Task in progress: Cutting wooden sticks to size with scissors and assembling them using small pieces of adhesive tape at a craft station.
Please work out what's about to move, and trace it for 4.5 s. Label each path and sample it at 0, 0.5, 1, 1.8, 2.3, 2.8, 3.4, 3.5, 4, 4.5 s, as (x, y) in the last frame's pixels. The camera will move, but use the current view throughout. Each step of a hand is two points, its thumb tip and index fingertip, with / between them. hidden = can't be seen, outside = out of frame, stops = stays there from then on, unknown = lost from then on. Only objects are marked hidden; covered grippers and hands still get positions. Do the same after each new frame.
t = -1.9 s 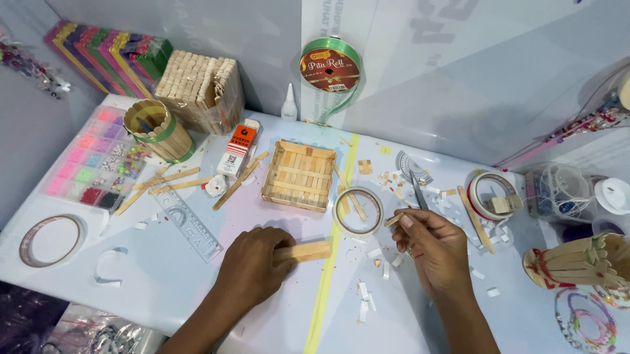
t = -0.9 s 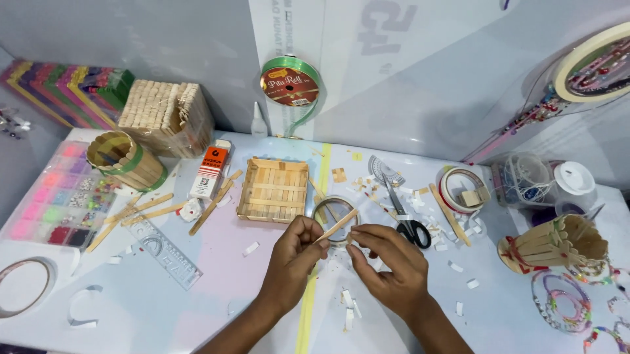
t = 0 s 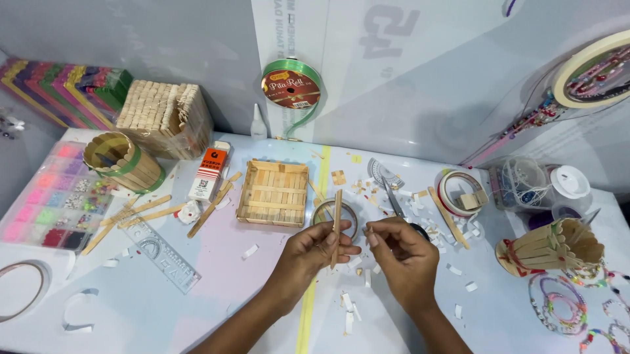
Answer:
flat panel of joined popsicle sticks: (336, 228) (335, 234) (334, 235) (334, 237) (336, 235) (334, 233) (337, 235) (336, 236) (327, 241) (334, 237)
small cut piece of wooden stick: (367, 229) (364, 229) (360, 230) (343, 243) stops
left hand: (337, 236)/(350, 225) (339, 246)/(343, 228) (337, 248)/(340, 228) (338, 249)/(338, 229) (341, 252)/(336, 225) (339, 251)/(330, 223) (341, 253)/(340, 229) (340, 255)/(342, 230) (328, 247)/(342, 233) (336, 249)/(340, 228)
right hand: (371, 237)/(369, 230) (368, 235)/(364, 226) (364, 237)/(362, 227) (346, 247)/(346, 233) (343, 249)/(342, 237) (342, 251)/(340, 237) (343, 255)/(341, 241) (343, 254)/(341, 242) (348, 253)/(345, 238) (346, 247)/(345, 233)

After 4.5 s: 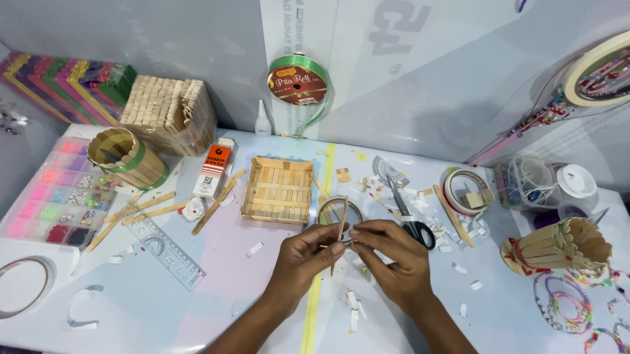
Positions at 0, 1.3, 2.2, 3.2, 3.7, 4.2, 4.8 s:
right hand: (353, 246)/(352, 232) (347, 257)/(346, 233) (350, 245)/(354, 217) stops

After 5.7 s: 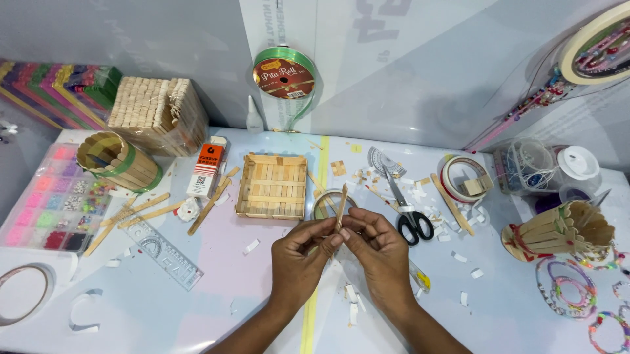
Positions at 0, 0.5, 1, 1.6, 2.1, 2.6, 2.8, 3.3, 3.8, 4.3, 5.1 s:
left hand: (341, 238)/(335, 219) (342, 239)/(336, 219) (342, 239)/(336, 218) (341, 240)/(336, 220) (337, 238)/(349, 226) (332, 238)/(351, 229) (331, 238)/(351, 230) (336, 237)/(345, 237) (331, 231)/(342, 245) (325, 226)/(326, 252) (318, 226)/(329, 235)
right hand: (343, 234)/(349, 211) (343, 234)/(349, 212) (343, 235)/(349, 211) (343, 236)/(352, 212) (343, 235)/(361, 207) (344, 234)/(365, 210) (343, 236)/(365, 213) (339, 238)/(356, 214) (333, 236)/(351, 213) (331, 236)/(346, 215) (331, 237)/(346, 212)

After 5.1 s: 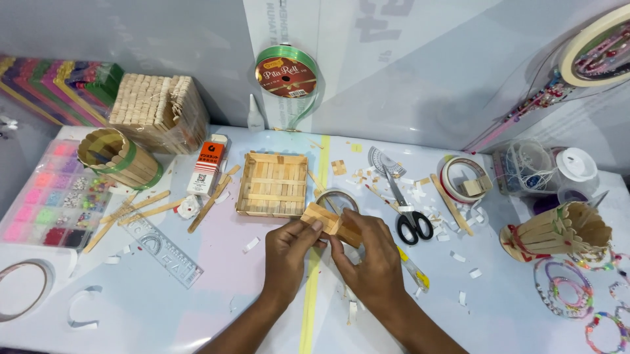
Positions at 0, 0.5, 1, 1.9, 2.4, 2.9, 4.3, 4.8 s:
flat panel of joined popsicle sticks: (333, 224) (331, 225) (329, 227) (329, 227) (330, 229) (332, 230) (329, 236) (328, 237)
small cut piece of wooden stick: (332, 226) (330, 229) (333, 230) (331, 230) (333, 231) (341, 236) (354, 231) (350, 233)
left hand: (319, 225)/(330, 234) (322, 224)/(325, 224) (325, 227)/(325, 241) (322, 225)/(322, 247) (322, 225)/(326, 240) stops
right hand: (333, 236)/(347, 211) (332, 244)/(346, 211) (332, 239)/(343, 217) (330, 239)/(345, 215) (335, 240)/(351, 211) (340, 251)/(357, 209) (361, 235)/(362, 228) (362, 239)/(363, 232)

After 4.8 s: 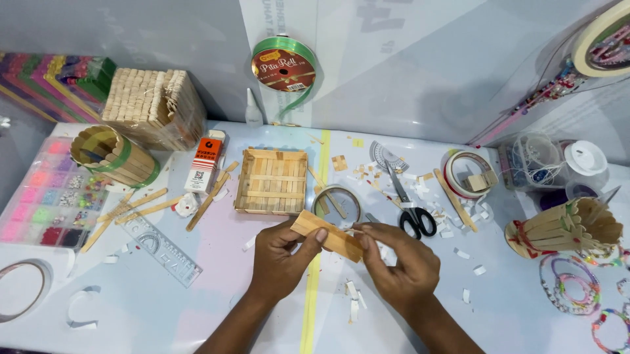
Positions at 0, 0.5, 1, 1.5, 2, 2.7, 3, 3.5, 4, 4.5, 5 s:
small cut piece of wooden stick: (350, 232) (346, 241) (346, 240) (345, 238) (342, 238) (334, 236) (333, 236) (331, 236) (333, 231) stops
left hand: (323, 232)/(326, 242) (324, 236)/(330, 235) (325, 235)/(331, 238) (325, 234)/(329, 237) (323, 233)/(330, 236) (321, 231)/(325, 242) (321, 231)/(324, 247) (321, 230)/(324, 248) (316, 227)/(326, 248) (325, 231)/(330, 228) (326, 232)/(331, 220)
right hand: (363, 239)/(364, 232) (353, 248)/(355, 243) (352, 248)/(353, 243) (354, 245)/(354, 241) (345, 245)/(348, 245) (333, 244)/(338, 242) (332, 244)/(337, 243) (331, 242)/(334, 241) (331, 241)/(340, 230) (337, 243)/(343, 222) (339, 242)/(344, 218)

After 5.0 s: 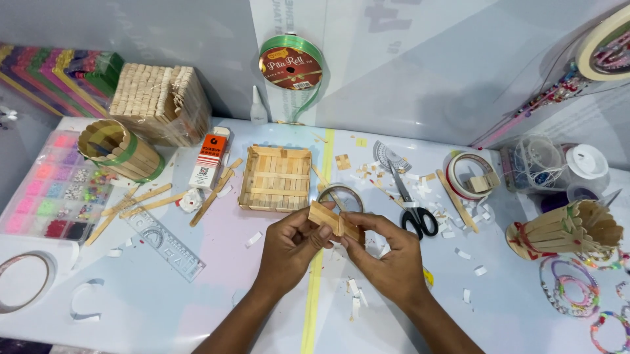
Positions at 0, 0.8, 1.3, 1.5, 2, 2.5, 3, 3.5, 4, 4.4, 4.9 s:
left hand: (330, 229)/(335, 217) (331, 228)/(336, 225) (332, 226)/(336, 217) (331, 226)/(336, 218) (332, 225)/(336, 220) (331, 223)/(332, 215) (330, 222)/(331, 218) (329, 220)/(331, 218) (328, 218)/(331, 221) (327, 219)/(331, 221) (340, 237)/(343, 223)
right hand: (342, 239)/(347, 216) (341, 238)/(345, 217) (340, 237)/(340, 222) (342, 238)/(340, 225) (341, 239)/(337, 226) (342, 241)/(336, 228) (341, 240)/(336, 228) (341, 240)/(336, 227) (343, 235)/(333, 228) (341, 238)/(334, 228) (352, 234)/(353, 213)

